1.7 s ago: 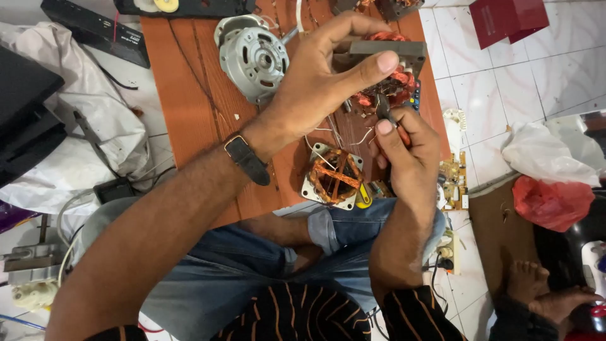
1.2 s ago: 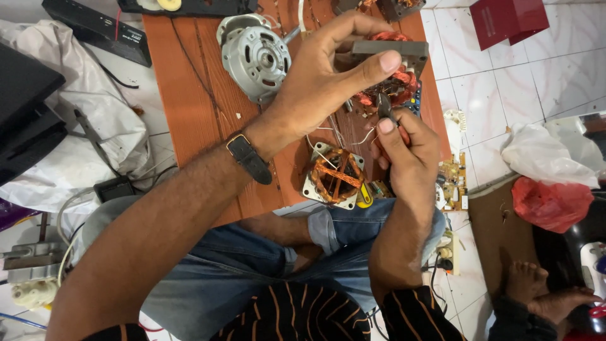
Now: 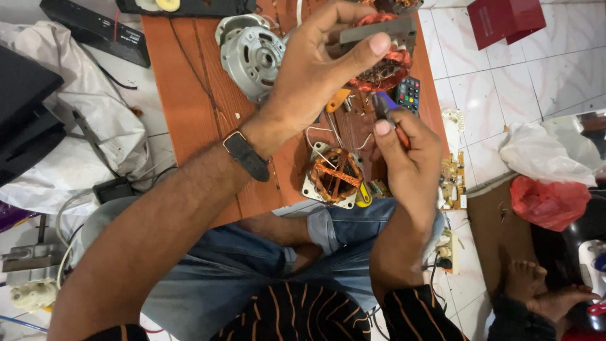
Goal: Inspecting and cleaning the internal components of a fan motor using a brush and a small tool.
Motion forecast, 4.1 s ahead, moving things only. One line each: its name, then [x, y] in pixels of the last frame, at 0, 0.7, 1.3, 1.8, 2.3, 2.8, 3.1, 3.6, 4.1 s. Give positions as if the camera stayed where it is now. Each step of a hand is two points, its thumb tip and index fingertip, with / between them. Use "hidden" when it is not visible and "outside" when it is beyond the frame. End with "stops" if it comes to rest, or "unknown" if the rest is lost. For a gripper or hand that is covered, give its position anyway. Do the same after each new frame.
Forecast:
motor stator with red windings: [379, 49] [386, 53] [386, 58] [369, 42] [372, 59] [370, 56] [359, 54] [349, 53] [325, 59]
red-handled cutting pliers: [393, 123] [371, 120] [373, 128] [383, 129] [438, 121] [439, 117] [433, 122] stops
left hand: [380, 50]/[378, 23] [393, 71]/[387, 27] [393, 73]/[386, 32] [371, 42]/[367, 18] [362, 29]/[367, 32] [364, 18]/[383, 44] [350, 18]/[372, 33] outside/[376, 26] outside/[386, 20]
right hand: [380, 125]/[370, 127] [381, 115]/[374, 136] [378, 111]/[363, 123] [368, 132]/[368, 110] [422, 117]/[432, 94] [422, 117]/[441, 103] [416, 126]/[435, 104] [420, 130]/[437, 105] [419, 134]/[436, 104]

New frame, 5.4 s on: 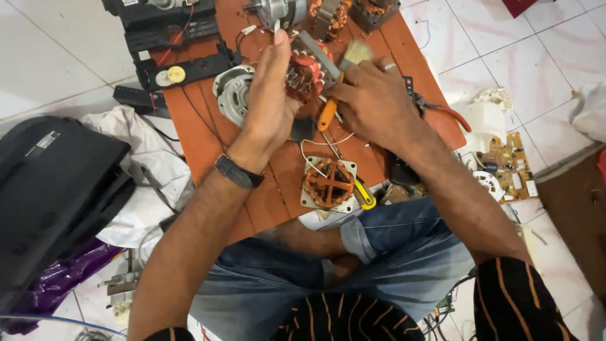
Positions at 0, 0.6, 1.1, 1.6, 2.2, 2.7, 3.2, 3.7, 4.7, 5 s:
motor stator with red windings: [311, 68] [331, 79] [334, 87] [325, 92] [334, 89] [331, 90] [334, 89] [336, 91] [328, 97] [331, 98]
orange-handled paintbrush: [341, 85] [407, 99] [400, 95] [399, 106] [410, 90] [402, 124] [380, 140] [379, 131] [411, 102] [390, 126]
left hand: [279, 42]/[306, 42] [340, 92]/[325, 59] [343, 107]/[329, 59] [339, 116]/[333, 59] [336, 117]/[336, 58] [343, 120]/[337, 63] [345, 119]/[341, 55] [340, 122]/[335, 49] [331, 119]/[322, 29] [331, 120]/[327, 37]
right hand: [342, 97]/[329, 87] [401, 121]/[407, 102] [398, 106]/[400, 87] [408, 113]/[401, 115] [422, 89]/[414, 83] [423, 127]/[419, 126] [400, 140]/[380, 135] [389, 135]/[376, 124] [429, 95]/[421, 98] [412, 127]/[410, 130]

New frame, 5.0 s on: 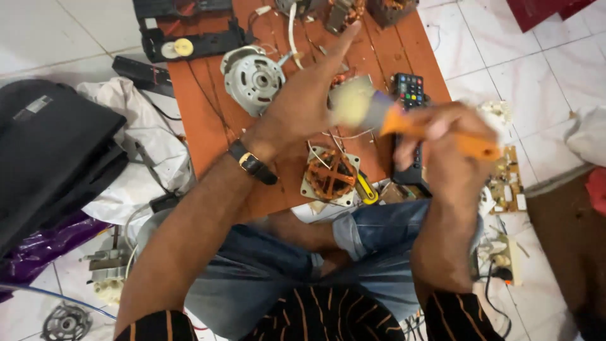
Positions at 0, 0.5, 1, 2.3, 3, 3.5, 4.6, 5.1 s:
motor stator with red windings: [348, 91] [349, 90] [350, 96] [345, 92] [362, 109] [359, 113] [347, 114] [351, 112]
orange-handled paintbrush: [412, 125] [444, 103] [445, 116] [409, 131] [430, 142] [432, 145] [415, 149] [435, 156]
left hand: [346, 113]/[352, 26] [350, 109]/[362, 66] [350, 118]/[368, 69] [336, 109]/[353, 78] [349, 126]/[376, 89] [348, 113]/[375, 93] [326, 114]/[362, 88] [326, 115]/[361, 86]
right hand: [435, 127]/[432, 130] [451, 101]/[443, 97] [474, 112]/[451, 107] [409, 127]/[402, 134] [444, 135]/[429, 136] [447, 141]/[431, 139] [437, 150]/[413, 152] [478, 173]/[445, 157]

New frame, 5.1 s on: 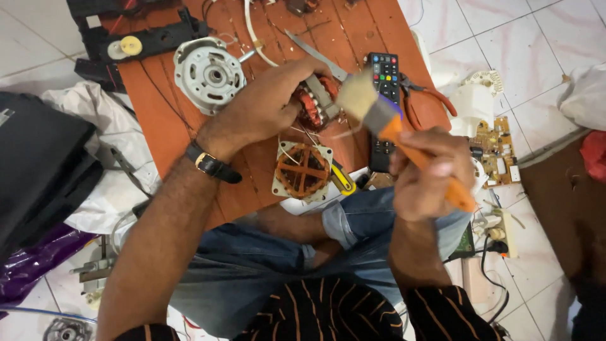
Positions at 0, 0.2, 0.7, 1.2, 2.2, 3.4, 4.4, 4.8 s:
orange-handled paintbrush: [403, 142] [389, 155] [376, 156] [386, 145] [403, 156] [380, 156] [391, 140] [367, 151]
left hand: [292, 106]/[324, 72] [288, 106]/[324, 74] [290, 107]/[324, 74] [293, 104]/[322, 72] [314, 100]/[319, 77] [309, 100]/[324, 75] [306, 76]/[311, 57] [300, 76]/[310, 55]
right hand: [447, 158]/[415, 142] [414, 150]/[384, 154] [386, 144]/[360, 154] [404, 151]/[384, 146] [442, 173]/[412, 157] [386, 146]/[373, 165] [416, 145]/[394, 136] [366, 151]/[349, 144]

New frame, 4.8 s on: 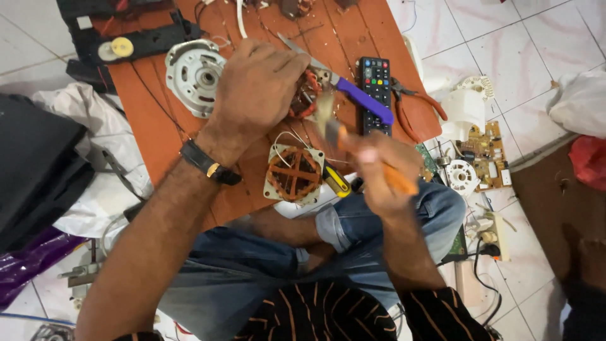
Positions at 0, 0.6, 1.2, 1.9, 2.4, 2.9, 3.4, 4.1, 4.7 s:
motor stator with red windings: [307, 92] [315, 97] [315, 97] [315, 94] [312, 93] [315, 70] [345, 62] [278, 42] [279, 43]
orange-handled paintbrush: [362, 150] [392, 129] [390, 149] [383, 132] [376, 138] [384, 92] [392, 63] [402, 125] [391, 107]
left hand: [296, 75]/[306, 54] [298, 81]/[317, 46] [299, 81]/[318, 50] [296, 86]/[309, 51] [297, 86]/[309, 49] [296, 66]/[304, 28] [316, 75]/[300, 3] [266, 17]/[297, 30] [269, 23]/[307, 31]
right hand: [361, 149]/[345, 142] [416, 134]/[396, 119] [428, 154]/[396, 148] [390, 139]/[393, 140] [382, 148]/[377, 141] [342, 122]/[371, 82] [368, 91]/[392, 53] [441, 149]/[400, 134] [434, 146]/[395, 109]

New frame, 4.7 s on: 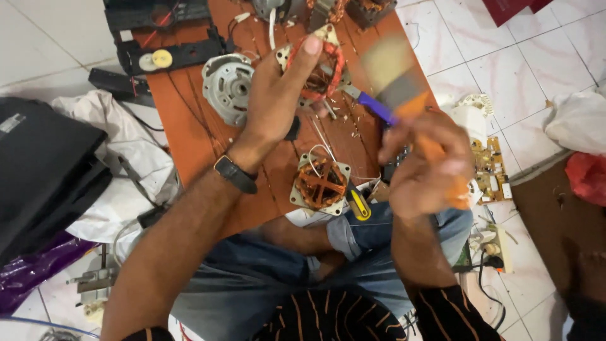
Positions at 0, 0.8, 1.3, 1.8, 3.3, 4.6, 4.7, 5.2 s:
motor stator with red windings: [314, 64] [312, 65] [312, 64] [335, 68] [337, 74] [333, 82] [333, 73] [325, 64]
orange-handled paintbrush: [419, 123] [424, 124] [423, 166] [451, 91] [393, 66] stops
purple-handled knife: [359, 96] [359, 96] [359, 96] [359, 96] [379, 95] [426, 77] [425, 75] [387, 81]
left hand: [311, 47]/[337, 54] [311, 49]/[331, 48] [309, 45]/[326, 48] [351, 83]/[337, 64] [343, 100]/[329, 73] [349, 99]/[335, 81] [344, 87]/[329, 71] [335, 79]/[325, 55]
right hand: [460, 159]/[421, 125] [470, 169]/[427, 134] [473, 160]/[417, 174] [452, 109]/[461, 74] [422, 106]/[419, 99] [439, 111]/[441, 93] [429, 115]/[442, 86] [402, 127]/[406, 91]

